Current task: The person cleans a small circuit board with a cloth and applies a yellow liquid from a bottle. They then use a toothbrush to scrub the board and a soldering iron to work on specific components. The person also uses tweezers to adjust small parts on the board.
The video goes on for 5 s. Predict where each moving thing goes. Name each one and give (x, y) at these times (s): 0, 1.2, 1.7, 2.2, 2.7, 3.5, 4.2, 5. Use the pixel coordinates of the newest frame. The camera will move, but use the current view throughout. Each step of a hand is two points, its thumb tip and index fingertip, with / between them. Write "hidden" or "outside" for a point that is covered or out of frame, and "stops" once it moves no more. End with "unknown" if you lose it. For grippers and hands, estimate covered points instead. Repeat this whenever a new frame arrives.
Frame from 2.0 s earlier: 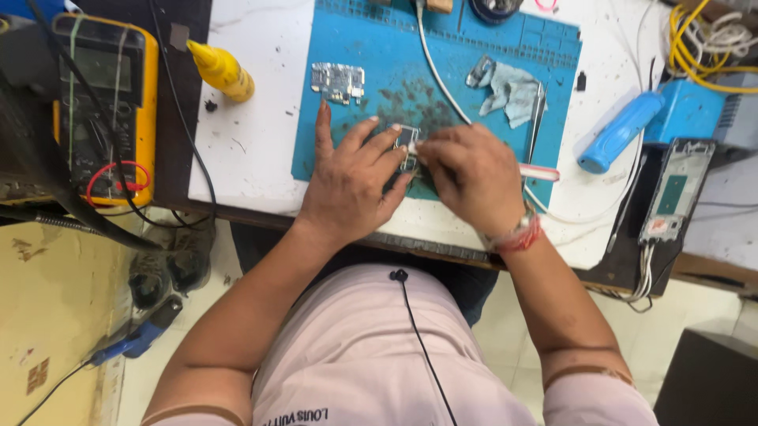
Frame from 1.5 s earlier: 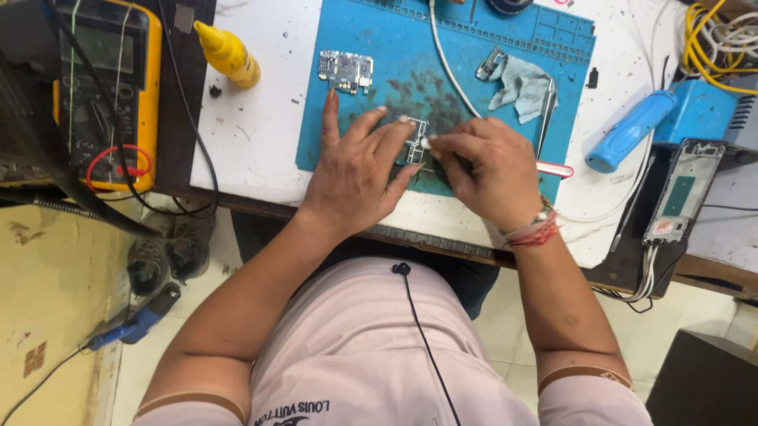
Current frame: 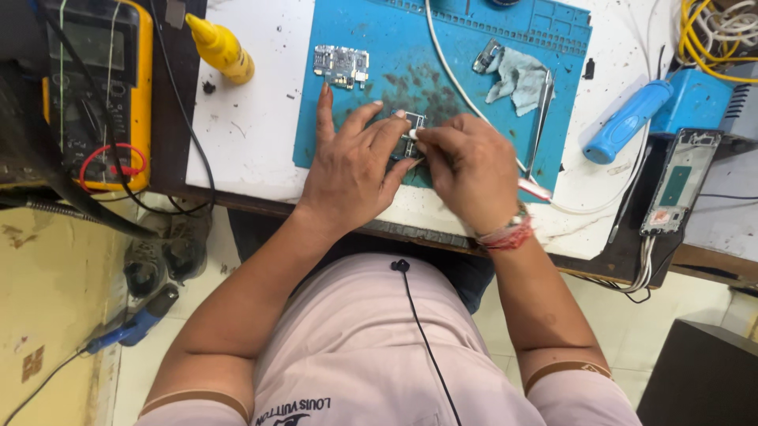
red and white toothbrush: (481, 164) (498, 162) (500, 157) (494, 161) (487, 159) (481, 163) (497, 166) (488, 163)
right hand: (422, 146)/(420, 136) (435, 151)/(435, 140) (433, 147)/(434, 137) (430, 147)/(432, 138) (426, 142)/(423, 130) (425, 142)/(424, 132) (433, 152)/(435, 145) (430, 141)/(428, 129)

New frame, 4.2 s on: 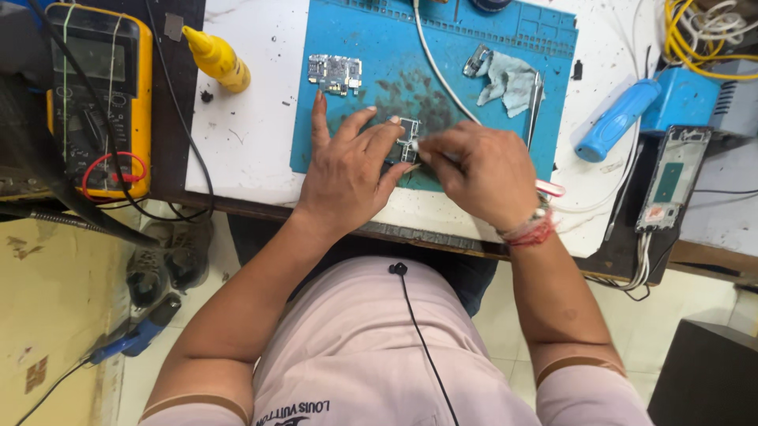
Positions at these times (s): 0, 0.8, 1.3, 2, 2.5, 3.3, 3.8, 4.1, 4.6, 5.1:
red and white toothbrush: (489, 168) (480, 165) (489, 170) (473, 167) (482, 160) (477, 163) (466, 164) (467, 160) (478, 173) (473, 173)
right hand: (427, 156)/(428, 149) (423, 145)/(421, 134) (425, 155)/(426, 149) (416, 147)/(418, 140) (420, 154)/(417, 145) (421, 144)/(420, 135) (419, 135)/(418, 127) (421, 123)/(422, 115) (420, 147)/(423, 140) (417, 147)/(418, 142)

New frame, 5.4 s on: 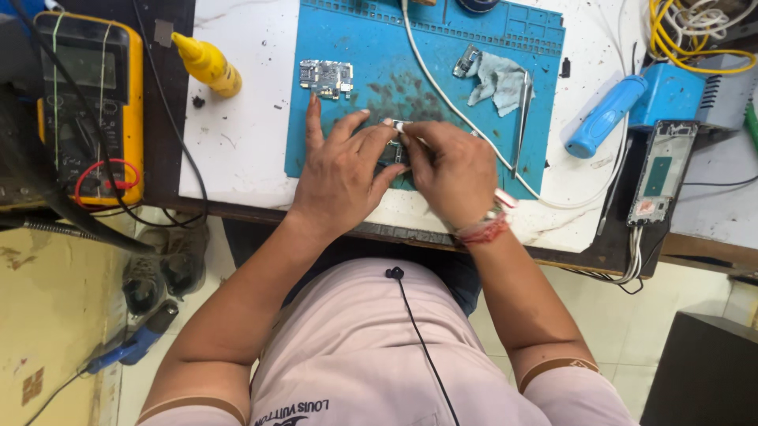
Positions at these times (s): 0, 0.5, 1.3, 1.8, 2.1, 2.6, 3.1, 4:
red and white toothbrush: (456, 164) (460, 167) (519, 125) (526, 45) stops
right hand: (404, 136)/(405, 129) (412, 137)/(411, 128) (478, 85)/(471, 75) (479, 106)/(498, 79) (462, 162)/(477, 166) (408, 68)/(413, 38) (394, 47)/(408, 18) (389, 29)/(406, 3)

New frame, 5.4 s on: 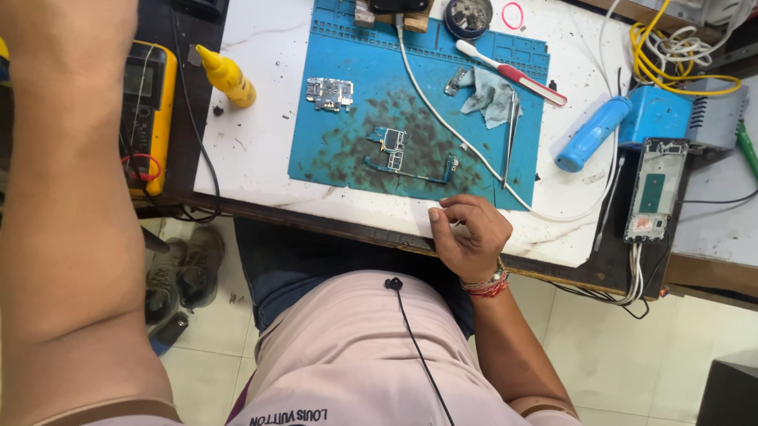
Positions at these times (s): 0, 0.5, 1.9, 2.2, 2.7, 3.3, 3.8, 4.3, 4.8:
dark grey soldering iron: hidden (311, 177) (484, 202) (486, 203) (464, 212) stops
left hand: (95, 7)/outside (297, 244)/(301, 210) (407, 174)/(385, 120) (392, 170)/(399, 126) (396, 169)/(395, 156) (397, 169)/(395, 162) stops
right hand: (435, 207)/(447, 213) (404, 232)/(439, 211) (465, 181)/(466, 169) (465, 178)/(470, 167) (433, 185)/(441, 179) stops

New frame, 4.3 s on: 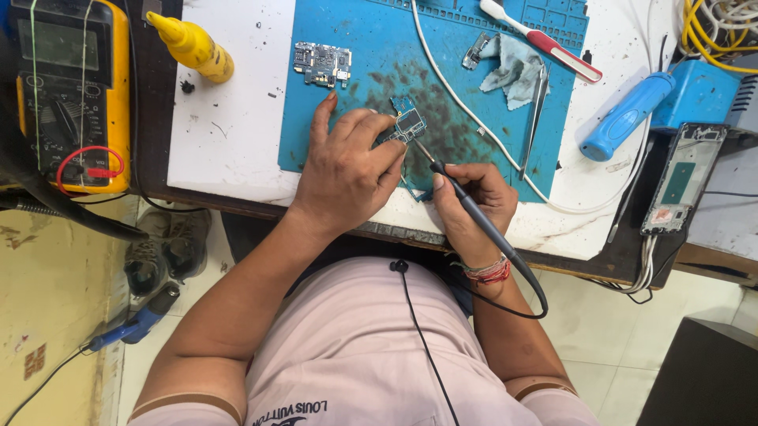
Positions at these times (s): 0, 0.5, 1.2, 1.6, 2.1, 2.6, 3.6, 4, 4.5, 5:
dark grey soldering iron: (474, 209) (474, 209) (475, 210) (475, 210) (475, 210) (475, 210) (476, 208) (476, 208) (476, 208) (492, 205)
right hand: (440, 177)/(449, 170) (440, 176)/(449, 170) (440, 175)/(448, 169) (443, 175)/(451, 169) (442, 176)/(450, 170) (442, 176)/(449, 170) (442, 175)/(451, 169) (442, 174)/(450, 168) (442, 175)/(449, 169) (459, 166)/(468, 159)

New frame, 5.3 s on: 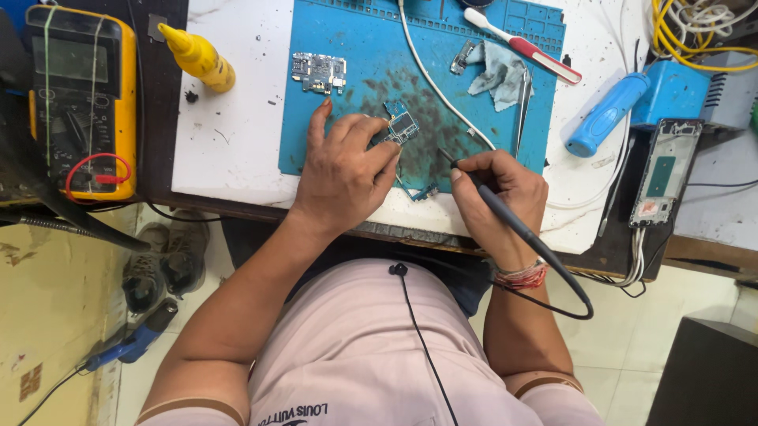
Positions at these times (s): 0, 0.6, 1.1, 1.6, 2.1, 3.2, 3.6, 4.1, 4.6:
dark grey soldering iron: (500, 208) (510, 211) (512, 212) (511, 207) (505, 207) (477, 199) stops
right hand: (462, 172)/(468, 167) (470, 174)/(473, 174) (471, 172)/(474, 176) (465, 176)/(471, 178) (464, 185)/(464, 178) (440, 168)/(448, 166) stops

